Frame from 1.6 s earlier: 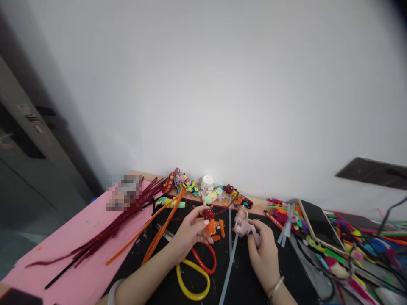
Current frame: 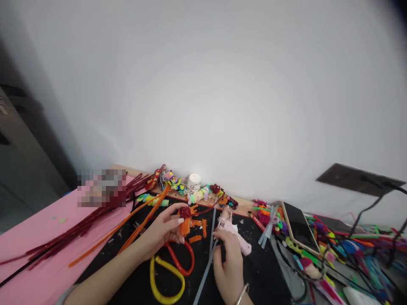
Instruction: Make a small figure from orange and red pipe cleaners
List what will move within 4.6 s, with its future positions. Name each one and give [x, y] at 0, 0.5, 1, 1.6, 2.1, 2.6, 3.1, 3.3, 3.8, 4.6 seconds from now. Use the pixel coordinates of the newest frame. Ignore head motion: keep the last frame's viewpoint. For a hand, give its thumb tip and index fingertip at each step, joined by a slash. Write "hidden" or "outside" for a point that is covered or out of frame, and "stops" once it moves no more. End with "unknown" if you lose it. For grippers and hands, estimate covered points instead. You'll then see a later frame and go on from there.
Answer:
orange and red pipe cleaner figure: [185, 219] [186, 215] [189, 218] [187, 219] [189, 223] [190, 226] [190, 231] [191, 231] [194, 228] [200, 232]
left hand: [186, 218]/[188, 206] [186, 215]/[187, 206] [189, 216]/[191, 207] [188, 218]/[189, 209] [189, 222]/[191, 209] [190, 230]/[194, 213] [193, 234]/[196, 217] [194, 233]/[196, 217] [198, 229]/[197, 217] [201, 233]/[199, 222]

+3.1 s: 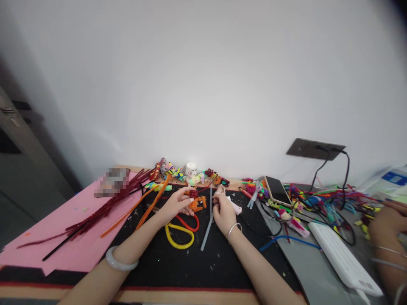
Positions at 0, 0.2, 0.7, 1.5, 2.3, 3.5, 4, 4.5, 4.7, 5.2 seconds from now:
orange and red pipe cleaner figure: [193, 199] [194, 199] [196, 198] [201, 200] [202, 200] [194, 191] [197, 193] [198, 198] stops
pale pink hot glue gun: [223, 197] [223, 197] [223, 197] [223, 197] [223, 197] [223, 199] [228, 198] [220, 205] stops
left hand: [196, 199]/[196, 190] [197, 199]/[196, 191] [199, 197]/[197, 192] [202, 199]/[200, 194] [200, 203]/[196, 198] [192, 192]/[187, 189] [196, 194]/[193, 191] [196, 200]/[197, 195] stops
right hand: [218, 205]/[212, 199] [215, 208]/[207, 202] [211, 211]/[203, 204] [208, 212]/[207, 201] [212, 206]/[207, 199] [228, 206]/[227, 197] [225, 202]/[222, 198] [221, 212]/[215, 211] [220, 210]/[217, 213] [219, 209]/[219, 214]

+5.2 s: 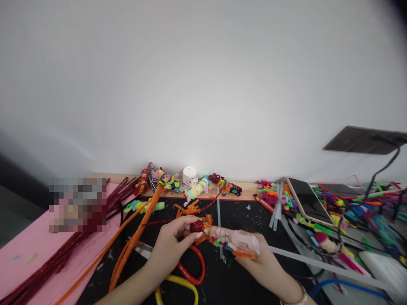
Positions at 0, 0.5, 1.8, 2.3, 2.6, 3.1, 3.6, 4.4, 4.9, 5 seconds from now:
orange and red pipe cleaner figure: [201, 228] [201, 229] [203, 232] [203, 233] [204, 234] [204, 234] [199, 224] [196, 219] [212, 243] [213, 244]
pale pink hot glue gun: [235, 240] [236, 239] [236, 234] [236, 233] [236, 233] [234, 231] [244, 221] [237, 222] stops
left hand: [199, 233]/[199, 222] [197, 234]/[198, 223] [198, 237]/[201, 229] [198, 236]/[201, 229] [198, 238]/[201, 231] [198, 238]/[202, 232] [197, 229]/[193, 220] [195, 224]/[190, 214] [207, 247]/[206, 235] [209, 250]/[208, 237]
right hand: [234, 249]/[235, 256] [236, 249]/[234, 254] [236, 246]/[243, 255] [236, 246]/[241, 253] [235, 246]/[242, 252] [234, 245]/[239, 249] [243, 229]/[240, 225] [247, 230]/[241, 214] [226, 251]/[221, 237] [225, 253]/[220, 241]

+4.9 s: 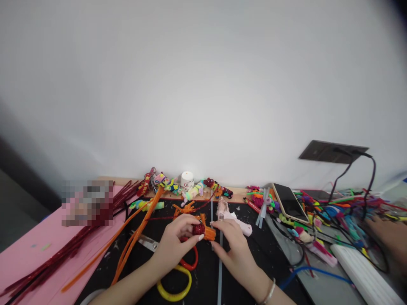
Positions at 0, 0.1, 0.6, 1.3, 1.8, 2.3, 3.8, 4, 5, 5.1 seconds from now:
orange and red pipe cleaner figure: [204, 231] [205, 233] [206, 234] [205, 233] [207, 232] [186, 211] [185, 211] [186, 212] [197, 226] [198, 228]
glittery red pipe cleaner: [192, 212] [192, 212] [192, 212] [192, 212] [192, 212] [192, 212] [263, 230] [262, 230] [276, 260] [271, 246]
left hand: [200, 235]/[200, 226] [202, 237]/[201, 227] [203, 239]/[202, 228] [201, 237]/[203, 228] [204, 241]/[203, 223] [188, 216]/[183, 206] [187, 214]/[181, 209] [188, 215]/[181, 211] [194, 223]/[198, 213] [196, 226]/[200, 214]
right hand: [216, 240]/[212, 226] [215, 241]/[211, 230] [215, 242]/[211, 233] [215, 242]/[210, 234] [216, 240]/[213, 234] [229, 234]/[220, 229] [228, 221]/[234, 226] [229, 222]/[232, 223] [220, 233]/[216, 231] [219, 235]/[219, 236]

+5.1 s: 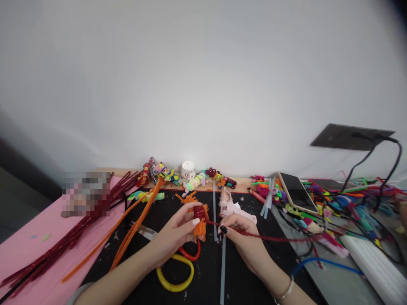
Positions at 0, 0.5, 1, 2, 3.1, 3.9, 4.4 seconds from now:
orange and red pipe cleaner figure: [200, 220] [203, 225] [203, 228] [204, 225] [203, 223] [204, 230] [205, 232]
glittery red pipe cleaner: [280, 240] [281, 242] [286, 248] [292, 256] [280, 232] [279, 243] [292, 262]
left hand: [198, 218]/[202, 205] [202, 225]/[206, 210] [205, 229]/[208, 213] [205, 228]/[208, 211] [203, 227]/[205, 212] [200, 230]/[207, 220] [200, 232]/[208, 222]
right hand: [222, 228]/[223, 228] [219, 231]/[226, 232] [220, 231]/[227, 236] [219, 234]/[226, 239] [229, 226]/[230, 240] [222, 230]/[223, 247] [219, 233]/[217, 245]

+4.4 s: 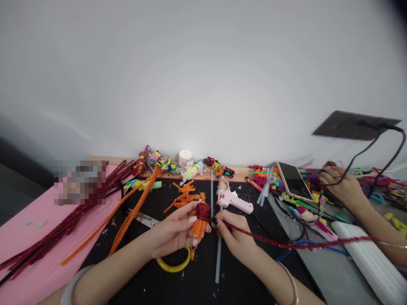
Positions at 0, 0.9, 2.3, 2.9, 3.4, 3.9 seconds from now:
orange and red pipe cleaner figure: [202, 219] [195, 206] [199, 215] [197, 207] stops
glittery red pipe cleaner: [286, 247] hidden [235, 245] [236, 239] [240, 240] [243, 240]
left hand: [196, 219]/[205, 209] [191, 207]/[199, 196] [196, 213]/[204, 204] [196, 207]/[200, 196] stops

